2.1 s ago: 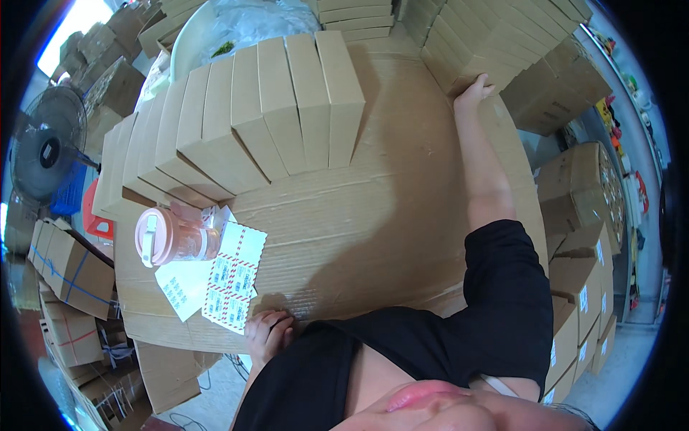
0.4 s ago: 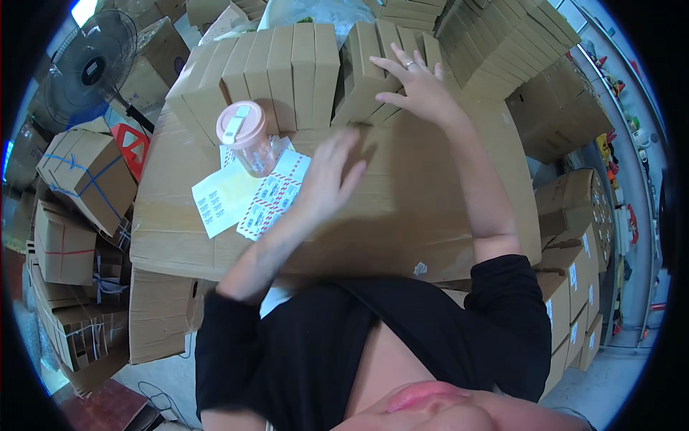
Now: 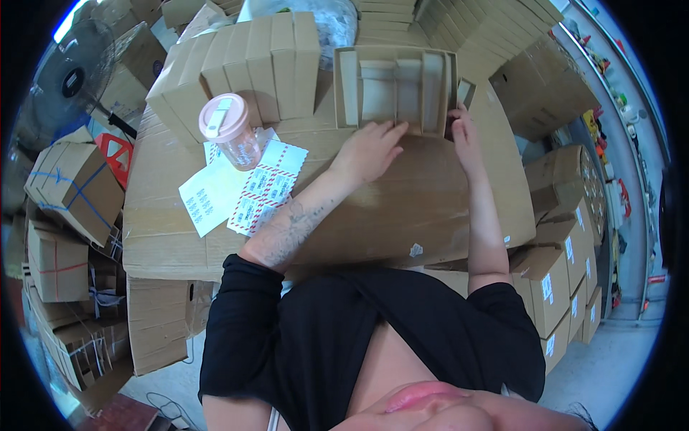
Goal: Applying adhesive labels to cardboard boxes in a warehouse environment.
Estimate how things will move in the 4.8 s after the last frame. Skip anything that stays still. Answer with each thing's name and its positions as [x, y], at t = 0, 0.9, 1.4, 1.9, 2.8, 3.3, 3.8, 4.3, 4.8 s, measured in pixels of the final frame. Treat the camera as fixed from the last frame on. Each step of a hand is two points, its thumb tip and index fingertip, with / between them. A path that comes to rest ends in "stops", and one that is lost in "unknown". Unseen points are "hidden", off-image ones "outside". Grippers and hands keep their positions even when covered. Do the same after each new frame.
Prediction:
brown cardboard box: [393, 91] [442, 208] [448, 211] stops
brown cardboard box: [380, 62] [400, 97] [361, 179] [344, 213] [363, 215] stops
brown cardboard box: hidden hidden [409, 85] [379, 84] [494, 150] [480, 138] [459, 140] [462, 150] [451, 149]
brown cardboard box: [464, 95] [464, 95] [464, 95] [464, 95] [431, 106] [435, 112] [393, 132] [390, 136] [376, 144]
left hand: [397, 150]/[401, 125] [374, 67]/[358, 59] [328, 182]/[331, 182] [323, 260]/[344, 248] [407, 83]/[403, 73] [371, 116]/[413, 99] [344, 175]/[359, 145] [362, 176]/[372, 147] [368, 172]/[372, 153]
right hand: [445, 121]/[445, 107] [494, 232]/[487, 212] [485, 148]/[481, 137] [363, 61]/[356, 56] [487, 160]/[480, 144] [457, 158]/[457, 139] [431, 161]/[438, 150] [437, 166]/[445, 166] [439, 161]/[449, 166]

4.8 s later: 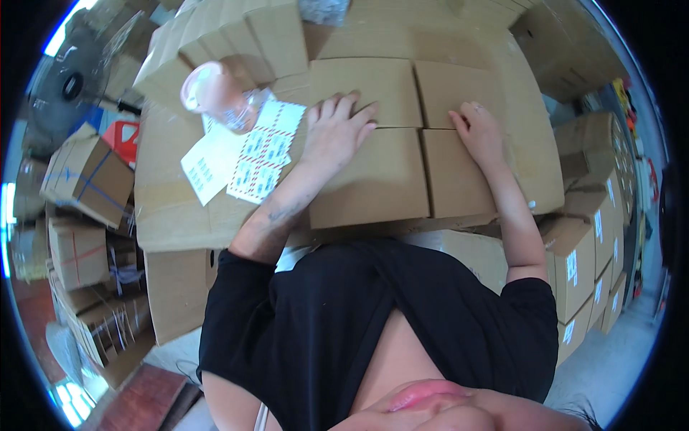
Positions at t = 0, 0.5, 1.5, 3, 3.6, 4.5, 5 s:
brown cardboard box: [458, 95] [430, 91] stops
brown cardboard box: [364, 93] [324, 109] stops
sheet of red-striped labels: [265, 151] [269, 144] [251, 175] [231, 84] [239, 88] [261, 65] [254, 74]
red-striped Christmas label: hidden hidden hidden [284, 43] [293, 47] outside [247, 6]
red-striped Christmas label: hidden hidden hidden [232, 49] [242, 50] [272, 39] [274, 47]
left hand: [369, 125]/[372, 104] [262, 159]/[237, 156] [255, 152]/[249, 149] [232, 29]/[244, 22] [243, 32]/[256, 24] [257, 20]/[283, 21] [258, 22]/[288, 29]
right hand: [452, 112]/[464, 117] [409, 96]/[419, 98] [283, 170]/[273, 159] [305, 25]/[293, 13] [313, 30]/[299, 14] [301, 47]/[266, 8] [299, 43]/[254, 14]

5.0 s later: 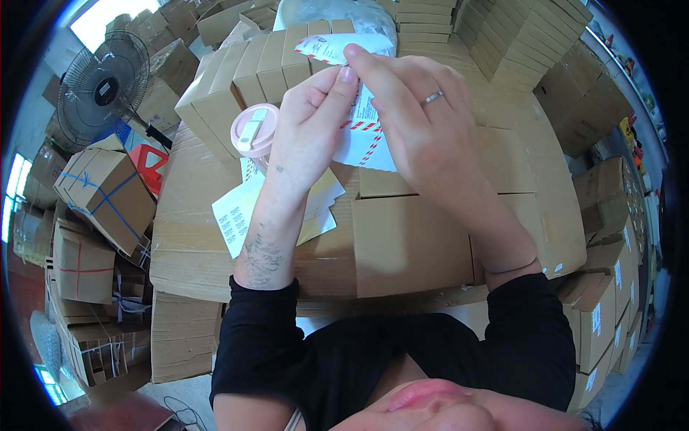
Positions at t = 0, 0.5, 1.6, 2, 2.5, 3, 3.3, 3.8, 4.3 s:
sheet of red-striped labels: [364, 125] [351, 103] [373, 135] [359, 130] [318, 108] [347, 125] [332, 119] [375, 151] [400, 153]
red-striped Christmas label: [342, 46] hidden [372, 14] [444, 3] [377, 24] [354, 57] hidden hidden hidden
red-striped Christmas label: [361, 99] [366, 62] [568, 62] [594, 54] [525, 7] [468, 30] [574, 18] [386, 20] hidden
red-striped Christmas label: hidden hidden [402, 108] [391, 99] [343, 76] [372, 94] [391, 47] [349, 37] [392, 47]
red-striped Christmas label: hidden hidden [346, 98] [333, 92] [289, 72] [321, 85] [309, 79] [365, 101] [393, 113]
left hand: [347, 68]/[372, 83] [318, 71]/[301, 36] [358, 81]/[363, 75] [343, 69]/[349, 69] [292, 59]/[292, 67] [327, 65]/[331, 69] [314, 63]/[309, 75] [368, 80]/[378, 91] [386, 84]/[400, 71]
right hand: [385, 101]/[356, 57] [399, 124]/[385, 68] [403, 87]/[470, 23] [432, 74]/[569, 72] [403, 73]/[518, 7] [393, 108]/[363, 66] [447, 85]/[559, 41] [384, 96]/[372, 33] [405, 76]/[462, 57]

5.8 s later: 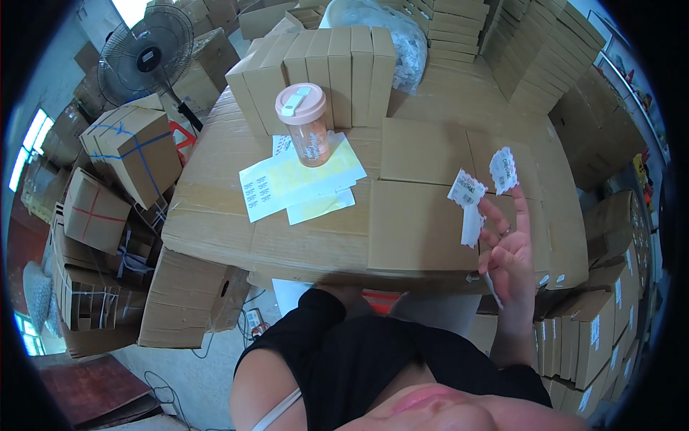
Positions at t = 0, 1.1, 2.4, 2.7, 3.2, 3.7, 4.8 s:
red-striped Christmas label: [472, 224] [465, 213] [466, 177] [445, 178] [440, 181] [445, 183] [409, 141]
red-striped Christmas label: [503, 170] [490, 176] [478, 194] [478, 191] [472, 189] [475, 183] hidden
red-striped Christmas label: [466, 189] [463, 188] [434, 206] [437, 206] [433, 206] [452, 195] [400, 169]
red-striped Christmas label: [492, 289] [483, 279] [390, 252] stops
left hand: [387, 290]/[391, 277] [383, 258]/[384, 250] [378, 257]/[376, 245] [376, 258]/[371, 227] [375, 259]/[370, 229] [374, 258]/[382, 225] [390, 167]/[389, 143]
right hand: [492, 247]/[514, 183] [491, 235]/[502, 188] [414, 259]/[449, 208] [418, 258]/[443, 208] [417, 260]/[437, 208] [418, 259]/[439, 204] [414, 172]/[432, 114]

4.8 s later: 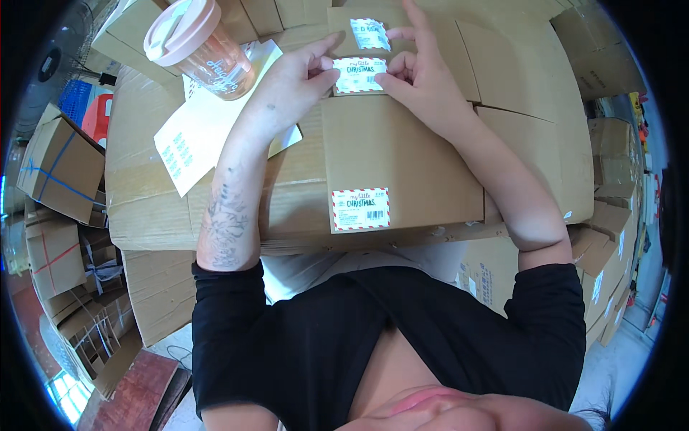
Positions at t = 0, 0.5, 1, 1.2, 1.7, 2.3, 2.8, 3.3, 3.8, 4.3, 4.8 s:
red-striped Christmas label: [369, 34] [372, 33] hidden hidden hidden [493, 80] [497, 88] [487, 87] [486, 88] [489, 91] [492, 93]
red-striped Christmas label: [360, 75] [361, 75] [364, 77] [374, 78] [357, 73] stops
left hand: [344, 75]/[339, 40] [349, 79]/[331, 31] [350, 82]/[348, 36] [373, 84]/[382, 50] [364, 23]/[353, 3] [486, 76]/[487, 73] [496, 93]/[485, 82] [471, 87]/[468, 59] [470, 90]/[469, 63] [478, 89]/[489, 66] [492, 82]/[476, 43]
right hand: [381, 77]/outside [389, 79]/outside [385, 66]/outside [402, 59]/outside [459, 24]/outside [511, 84]/[554, 46] [510, 90]/[546, 54] [511, 92]/[547, 53] [508, 95]/[539, 51] [508, 91]/[546, 49] [535, 99]/[554, 62]

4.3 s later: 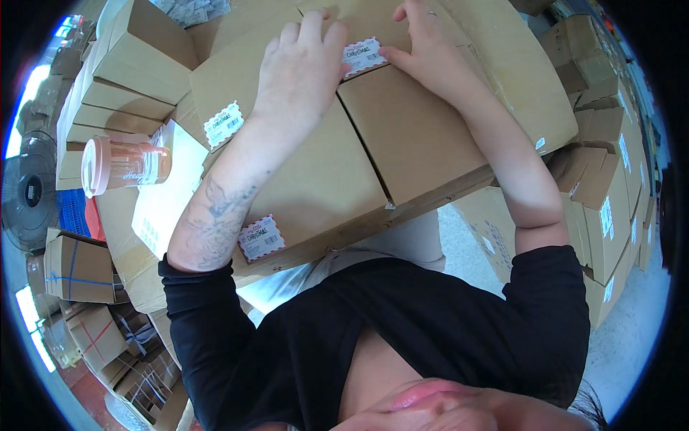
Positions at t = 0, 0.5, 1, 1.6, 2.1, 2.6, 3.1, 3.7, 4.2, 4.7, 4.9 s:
red-striped Christmas label: hidden hidden [409, 151] [410, 165] [410, 171] [408, 169] [408, 169] [411, 157] [435, 147] hidden hidden
left hand: [350, 62]/[349, 31] [352, 48]/[326, 17] [394, 171]/[391, 148] [397, 191]/[395, 157] [392, 183]/[389, 169] [389, 187]/[388, 170] [391, 191]/[387, 171] [423, 230]/[431, 165] [413, 322]/[439, 284] [134, 201]/[133, 194] [138, 194]/[147, 191]
right hand: [391, 43]/outside [417, 33]/outside [436, 157]/[438, 140] [439, 170]/[435, 123] [442, 175]/[436, 123] [440, 173]/[433, 117] [438, 170]/[432, 119] [449, 130]/[447, 87] [460, 99]/[452, 76] [187, 241]/[164, 232] [165, 225]/[134, 220]

